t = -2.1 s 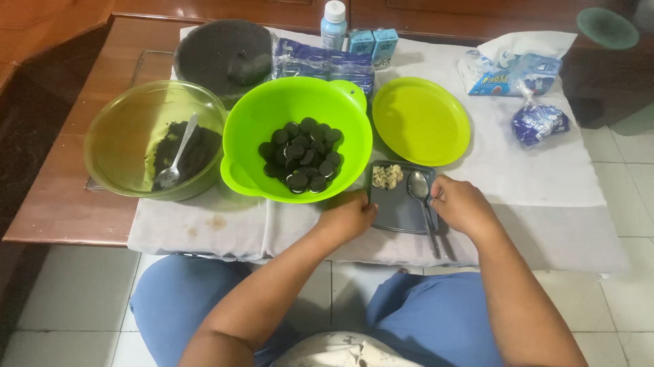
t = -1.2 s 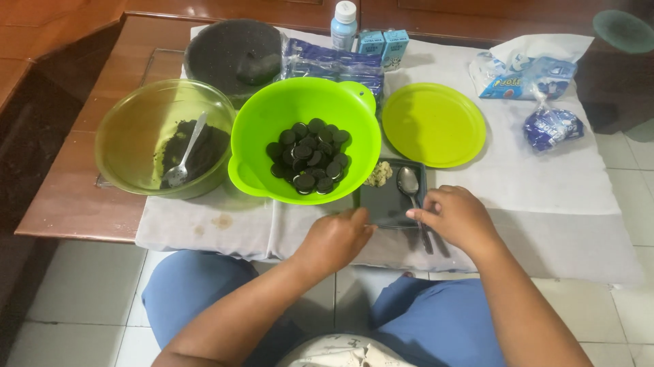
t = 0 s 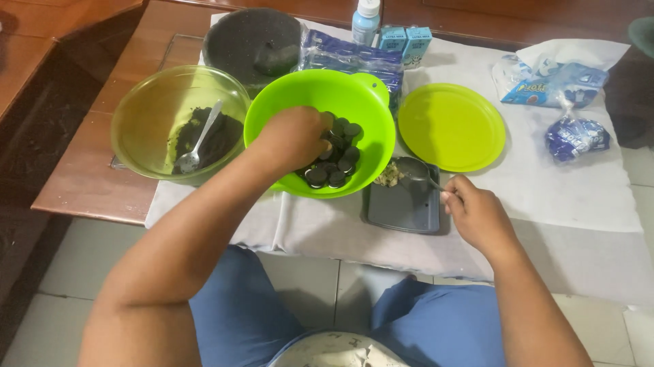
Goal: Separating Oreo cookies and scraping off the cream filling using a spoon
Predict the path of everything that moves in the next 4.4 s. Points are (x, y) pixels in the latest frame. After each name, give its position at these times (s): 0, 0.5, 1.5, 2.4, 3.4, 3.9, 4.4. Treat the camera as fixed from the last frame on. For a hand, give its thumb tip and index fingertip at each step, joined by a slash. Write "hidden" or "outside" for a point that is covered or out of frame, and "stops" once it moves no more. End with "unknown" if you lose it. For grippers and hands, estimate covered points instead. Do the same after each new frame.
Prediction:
metal spoon: (433, 181) (440, 169) (439, 166) (451, 165) (492, 132) (488, 142) (479, 146)
dark Oreo wafer: hidden hidden (367, 138) (422, 150) (469, 149) stops
left hand: (327, 147)/(320, 136) (321, 156)/(320, 145) (366, 158)/(371, 125) (423, 163)/(418, 145) (338, 162)/(344, 148) (344, 165)/(344, 160) (344, 164)/(340, 160)
right hand: (447, 197)/(446, 198) (454, 187)/(443, 181) (456, 183)/(444, 177) (455, 174)/(437, 188) (481, 148)/(480, 150) (476, 159)/(477, 151) (464, 166)/(468, 153)

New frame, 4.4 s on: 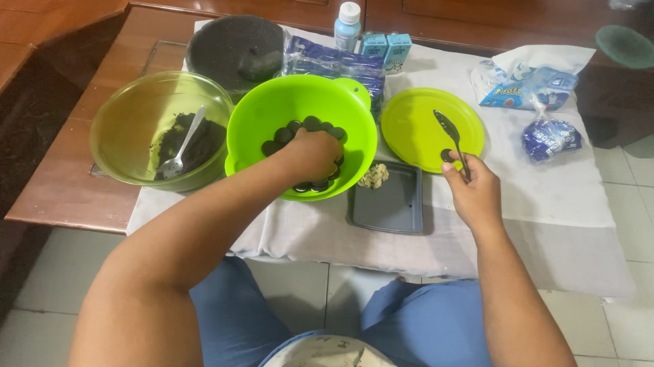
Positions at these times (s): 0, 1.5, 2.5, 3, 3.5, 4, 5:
metal spoon: (458, 148) (418, 173) (434, 164) (446, 175) (438, 203) (430, 208) (424, 208)
Oreo half with cream: hidden (389, 148) (396, 190) (399, 207) (398, 181) (400, 188) (401, 190)
left hand: (330, 167)/(326, 163) (384, 151)/(385, 141) (375, 206)/(377, 215) (404, 214)/(403, 204) (399, 178)/(390, 183) (404, 194)/(403, 179) (406, 203)/(396, 182)
right hand: (446, 167)/(450, 155) (427, 189)/(408, 188) (448, 184)/(434, 180) (461, 190)/(442, 186) (455, 221)/(439, 215) (445, 228)/(430, 221) (441, 232)/(430, 227)

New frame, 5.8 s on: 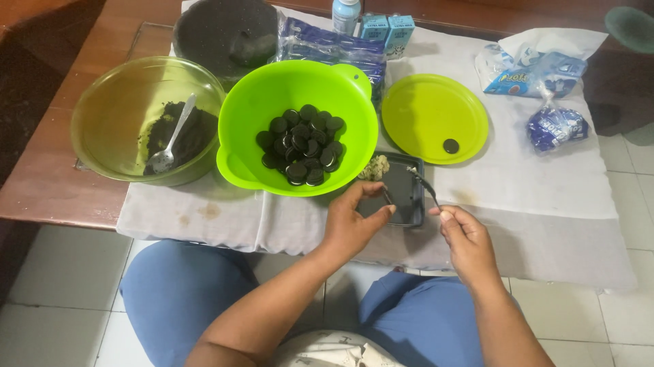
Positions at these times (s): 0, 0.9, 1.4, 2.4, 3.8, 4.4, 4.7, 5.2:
gray rectangular tray: (390, 191) (399, 190) (404, 185) stops
metal spoon: (433, 197) (436, 135) (438, 144) (411, 207) (431, 211) (441, 190) (445, 157) (502, 98)
Oreo half with cream: (388, 198) (407, 231) (404, 214) (397, 202) (378, 193) (416, 209) (418, 183) (438, 131)
left hand: (394, 212)/(383, 187) (420, 251)/(416, 227) (410, 230)/(405, 207) (402, 216)/(392, 201) (377, 205)/(376, 194) (406, 212)/(406, 207) (401, 193)/(404, 181) (312, 156)/(305, 142)
right hand: (445, 215)/(430, 211) (446, 155)/(434, 155) (446, 165)/(434, 164) (429, 221)/(420, 233) (444, 225)/(438, 228) (429, 211)/(423, 197) (425, 180)/(429, 176) (490, 125)/(491, 119)

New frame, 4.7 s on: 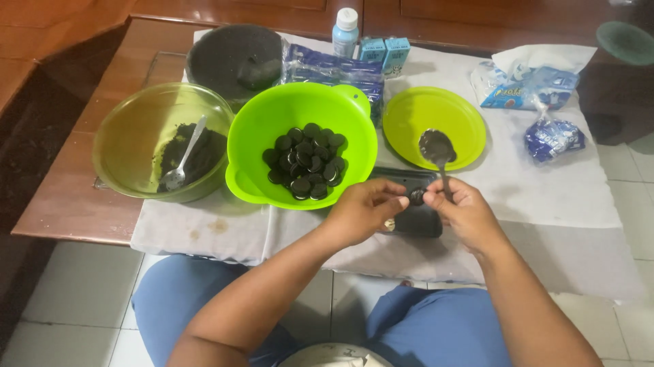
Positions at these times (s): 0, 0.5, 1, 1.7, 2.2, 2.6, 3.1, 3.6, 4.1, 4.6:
metal spoon: (442, 170) (497, 113) (488, 139) (448, 152) (408, 171) (420, 169) (440, 181) (461, 178) (506, 156) (524, 156)
Oreo half with cream: (417, 196) (435, 144) stops
dark Oreo wafer: hidden hidden hidden hidden hidden hidden (412, 181) (407, 187) (430, 181) (429, 137)
Oreo half with cream: hidden hidden hidden hidden hidden hidden (416, 183) (423, 185) (463, 164) (480, 160)
left hand: (400, 206)/(403, 194) (315, 172)/(308, 159) (314, 177)/(301, 170) (306, 162)/(319, 151) (304, 172)/(300, 167) (316, 158)/(310, 146) (421, 198)/(415, 177) (413, 203)/(410, 180) (431, 195)/(428, 170) (438, 143)/(429, 121)
right hand: (423, 193)/(427, 189) (487, 139)/(488, 133) (465, 162)/(480, 152) (448, 163)/(442, 166) (418, 195)/(404, 193) (426, 191)/(412, 190) (416, 199)/(419, 187) (434, 189)/(432, 190) (474, 169)/(473, 172) (490, 168)/(489, 170)

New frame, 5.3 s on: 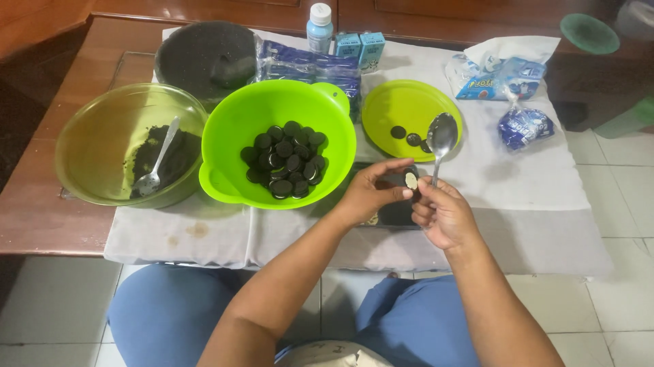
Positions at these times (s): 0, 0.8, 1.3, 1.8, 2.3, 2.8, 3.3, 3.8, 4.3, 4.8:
metal spoon: (437, 160) (420, 187) (420, 185) (414, 192) (412, 190) (410, 194) (409, 195) (411, 193) (416, 188) (430, 174)
Oreo half with cream: (411, 179) (386, 179) (389, 187) (385, 179) (387, 176) (382, 173) (386, 174) (390, 176) (395, 181) (402, 181)
left hand: (414, 196)/(410, 159) (390, 189)/(385, 166) (395, 200)/(389, 175) (384, 182)/(384, 169) (391, 187)/(384, 166) (385, 182)/(378, 165) (391, 184)/(386, 169) (394, 186)/(389, 168) (396, 191)/(391, 171) (405, 194)/(401, 168)
right hand: (422, 181)/(420, 185) (432, 206)/(420, 209) (434, 206)/(423, 209) (426, 211)/(414, 212) (426, 209)/(413, 211) (425, 213)/(413, 214) (420, 213)/(409, 212) (422, 212)/(410, 214) (425, 207)/(413, 209) (427, 189)/(414, 190)

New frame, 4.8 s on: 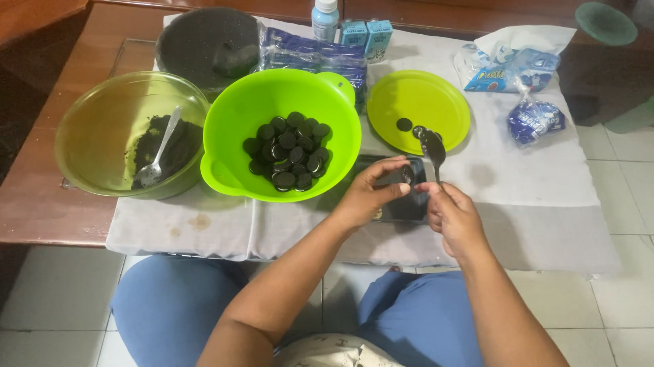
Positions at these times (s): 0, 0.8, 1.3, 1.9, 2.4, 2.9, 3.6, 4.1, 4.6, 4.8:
metal spoon: (436, 169) (452, 126) (434, 153) (438, 152) (438, 151) (434, 154) (436, 154) (437, 155) (451, 160) (437, 165)
Oreo half with cream: (408, 175) (425, 144) (425, 144) (425, 144) (425, 144) (425, 144) (425, 144) (425, 144) (425, 144) hidden
left hand: (411, 189)/(407, 162) (315, 147)/(317, 138) (299, 161)/(290, 148) (293, 158)/(289, 150) (298, 146)/(302, 136) (301, 161)/(293, 154) (294, 168)/(288, 154) (296, 153)/(291, 144) (418, 204)/(416, 185) (407, 179)/(405, 170)
right hand: (433, 184)/(420, 185) (440, 144)/(435, 144) (421, 177)/(416, 169) (423, 177)/(419, 168) (422, 177)/(419, 168) (419, 178)/(415, 169) (421, 179)/(417, 169) (422, 179)/(417, 169) (432, 177)/(424, 171) (421, 182)/(418, 180)

